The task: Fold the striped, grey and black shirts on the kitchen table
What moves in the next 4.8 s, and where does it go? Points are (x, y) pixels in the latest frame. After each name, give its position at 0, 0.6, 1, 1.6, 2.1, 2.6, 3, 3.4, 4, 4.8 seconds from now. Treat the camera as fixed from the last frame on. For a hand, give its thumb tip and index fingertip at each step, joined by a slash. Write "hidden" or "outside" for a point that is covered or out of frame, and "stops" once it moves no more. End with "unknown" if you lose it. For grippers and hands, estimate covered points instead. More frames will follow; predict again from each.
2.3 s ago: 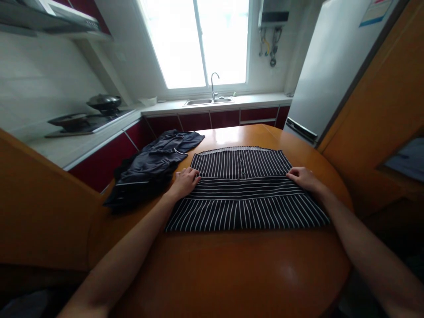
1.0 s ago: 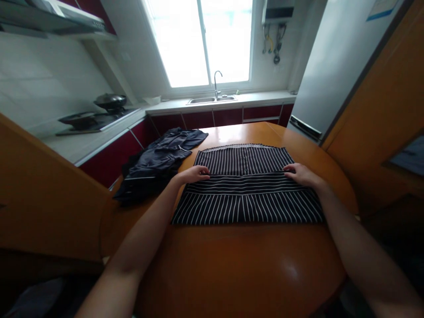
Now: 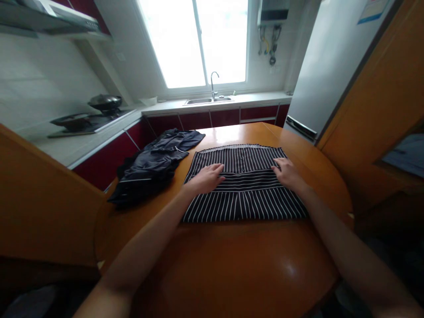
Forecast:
left hand: (224, 179)/(225, 167) (245, 191)/(244, 178) (245, 190)/(241, 177) (245, 190)/(242, 177) (243, 189)/(243, 177) (249, 194)/(249, 183) (253, 204)/(252, 188) (240, 186)/(244, 180) unknown
right hand: (272, 167)/(271, 160) (246, 185)/(248, 174) (257, 178)/(265, 169) (258, 177)/(268, 166) (245, 186)/(245, 175) (248, 184)/(247, 174) stops

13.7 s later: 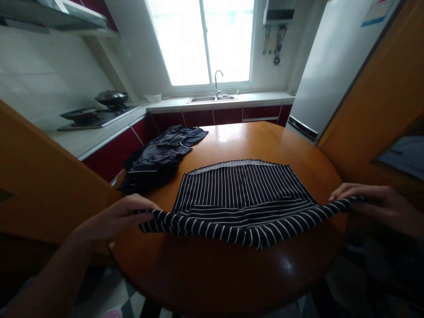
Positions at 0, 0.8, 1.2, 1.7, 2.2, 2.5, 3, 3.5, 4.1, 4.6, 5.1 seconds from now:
black and white striped shirt: (244, 205) (237, 184) stops
left hand: (153, 209)/(158, 213) (184, 164)/(186, 168) (187, 164)/(189, 165) (236, 177)/(240, 166) (206, 174)/(204, 166) (204, 173)/(201, 165) (229, 188)/(231, 178) (228, 186)/(229, 175) (228, 188)/(229, 176) (225, 185)/(225, 174) (205, 174)/(202, 167)
right hand: (349, 202)/(337, 202) (282, 156)/(283, 156) (278, 156)/(279, 158) (235, 173)/(233, 164) (269, 168)/(272, 162) (286, 165)/(293, 160) (263, 168)/(264, 162) (266, 166)/(267, 159) (240, 166)/(244, 161) (275, 161)/(282, 157) (252, 166)/(252, 158)

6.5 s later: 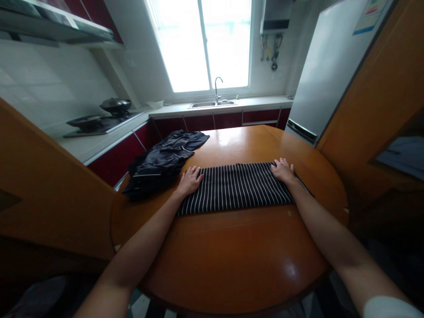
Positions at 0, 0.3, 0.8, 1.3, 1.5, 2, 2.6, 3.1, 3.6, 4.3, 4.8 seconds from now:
left hand: (202, 174)/(200, 168) (213, 180)/(214, 170) (219, 188)/(222, 178) (205, 175)/(203, 168) (205, 173)/(201, 169) (201, 177)/(199, 174) (206, 189)/(211, 174) (181, 206)/(198, 199) unknown
right hand: (272, 165)/(276, 160) (264, 164)/(266, 159) (251, 173)/(252, 167) (262, 167)/(263, 163) (270, 166)/(270, 163) (276, 171)/(277, 167) (277, 184)/(270, 171) (306, 195)/(292, 192) (325, 164)/(323, 166) (284, 159)/(286, 159) (260, 170)/(262, 162)

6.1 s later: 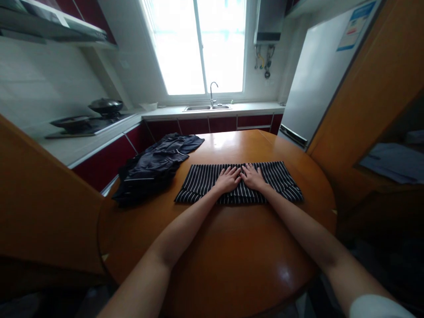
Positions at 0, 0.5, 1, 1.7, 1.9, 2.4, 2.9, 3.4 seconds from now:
black and white striped shirt: (238, 185) (238, 185) (239, 183) (240, 183) (240, 182) (224, 183) (224, 182) (210, 181)
left hand: (241, 178)/(240, 169) (221, 168)/(216, 165) (255, 188)/(256, 180) (258, 198)/(263, 191) (257, 185)/(260, 180) (242, 170)/(239, 159) (244, 169)/(245, 153) (204, 177)/(198, 160)
right hand: (240, 173)/(242, 166) (280, 169)/(285, 166) (285, 174)/(288, 173) (283, 178)/(286, 177) (282, 170)/(280, 166) (239, 179)/(239, 168) (263, 161)/(259, 161) (224, 200)/(223, 177)

